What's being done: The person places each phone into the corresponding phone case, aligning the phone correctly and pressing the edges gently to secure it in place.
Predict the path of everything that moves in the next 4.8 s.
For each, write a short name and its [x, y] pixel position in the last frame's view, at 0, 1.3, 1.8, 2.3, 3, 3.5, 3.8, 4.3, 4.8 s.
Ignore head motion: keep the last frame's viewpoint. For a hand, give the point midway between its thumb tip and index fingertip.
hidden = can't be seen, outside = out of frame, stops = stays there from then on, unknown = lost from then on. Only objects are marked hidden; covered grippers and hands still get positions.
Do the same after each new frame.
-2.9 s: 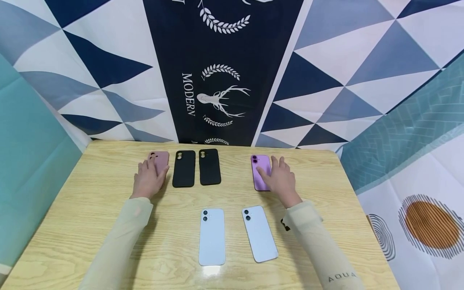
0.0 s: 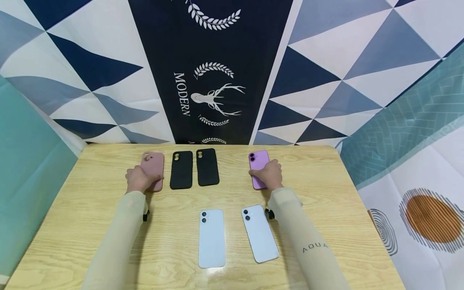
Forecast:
pink phone case: [152, 172] [155, 169] [161, 167] [165, 166] [171, 165] [176, 165] [179, 165] [184, 164] [188, 164]
purple phone: [260, 170] [263, 171] [263, 170] [262, 169] [259, 168] [256, 168] [254, 167] [252, 166] [250, 166]
left hand: [159, 174] [156, 166] [161, 164] [164, 164] [170, 162] [176, 162] [179, 161] [183, 160] [187, 160]
right hand: [268, 169] [276, 163] [277, 162] [276, 162] [273, 161] [270, 161] [268, 160] stops

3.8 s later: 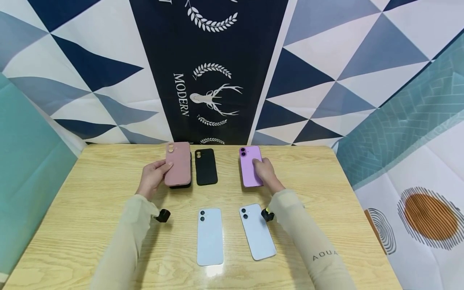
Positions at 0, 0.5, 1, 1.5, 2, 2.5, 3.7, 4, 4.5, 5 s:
pink phone case: [178, 164] [182, 163] [186, 163] [190, 162] [195, 162] [200, 162] [210, 162] [212, 162] [216, 163] [218, 164]
purple phone: [252, 166] [250, 166] [248, 165] [245, 165] [243, 165] [240, 164] [237, 164] stops
left hand: [178, 160] [182, 160] [186, 159] [190, 159] [195, 159] [199, 160] [210, 160] [212, 160] [217, 161] [220, 161]
right hand: [265, 160] [263, 159] [262, 159] [258, 158] [256, 159] [253, 158] [249, 157] [248, 158] stops

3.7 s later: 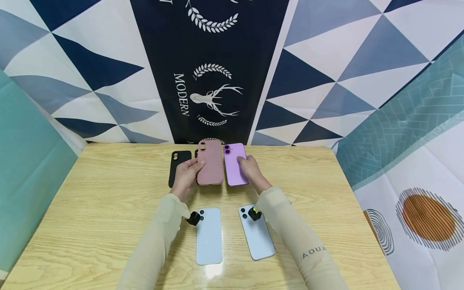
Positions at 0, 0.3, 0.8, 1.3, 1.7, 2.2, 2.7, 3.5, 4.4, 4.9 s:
pink phone case: [210, 162] [212, 162] [216, 163] [218, 164] [219, 164] [221, 165] [223, 165] [225, 166] stops
left hand: [210, 160] [212, 160] [217, 161] [219, 161] [220, 161] [221, 162] [224, 162] stops
right hand: [249, 158] [247, 158] [247, 159] [245, 159] [243, 158] [244, 157] [243, 156] [243, 156] [241, 157] [239, 158]

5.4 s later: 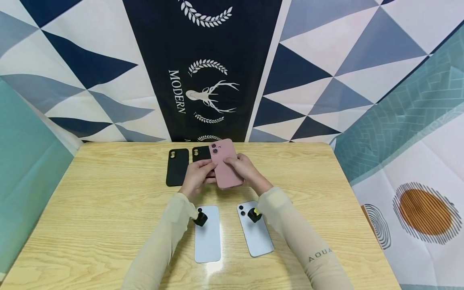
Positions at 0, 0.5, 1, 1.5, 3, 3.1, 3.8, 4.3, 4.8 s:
pink phone case: [226, 164] [227, 165] [225, 164] [221, 158] [207, 148] [207, 148] [214, 147] stops
purple phone: [226, 164] [227, 165] [225, 164] [221, 158] [207, 148] [207, 148] [214, 147] stops
left hand: [223, 163] [225, 164] [224, 164] [220, 159] [210, 152] [210, 152] [209, 154] [202, 153] [201, 154]
right hand: [234, 159] [235, 160] [232, 159] [235, 151] [229, 153] [229, 153] [237, 148] stops

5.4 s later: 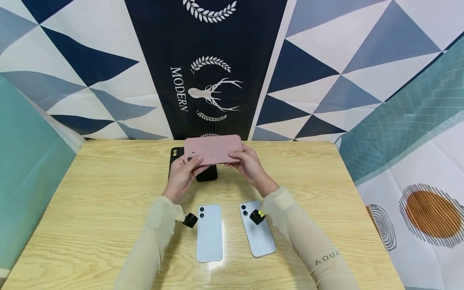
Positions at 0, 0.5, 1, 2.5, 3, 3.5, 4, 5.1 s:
right hand: [237, 150] [235, 156] [237, 159] [228, 161] [228, 157] [230, 153] [228, 153] [236, 155]

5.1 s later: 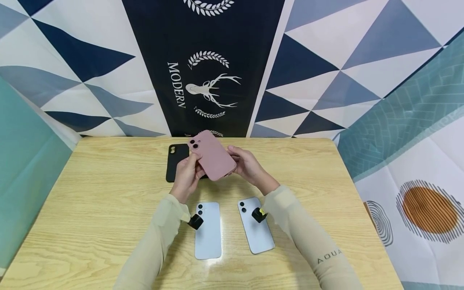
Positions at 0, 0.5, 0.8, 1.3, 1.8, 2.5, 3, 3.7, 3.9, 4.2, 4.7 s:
pink phone case: [212, 155] [215, 166] [217, 172] [219, 176] [220, 170] [225, 154] [224, 150] [220, 148] stops
purple phone: [212, 155] [215, 166] [217, 172] [219, 176] [220, 170] [225, 154] [224, 150] [220, 148] stops
left hand: [210, 157] [215, 162] [220, 165] [222, 170] [218, 161] [215, 158] [213, 154] [208, 151] stops
right hand: [234, 151] [233, 148] [232, 150] [237, 155] [243, 151] [253, 142] [253, 139] [248, 145] [250, 151] [251, 155] [252, 154]

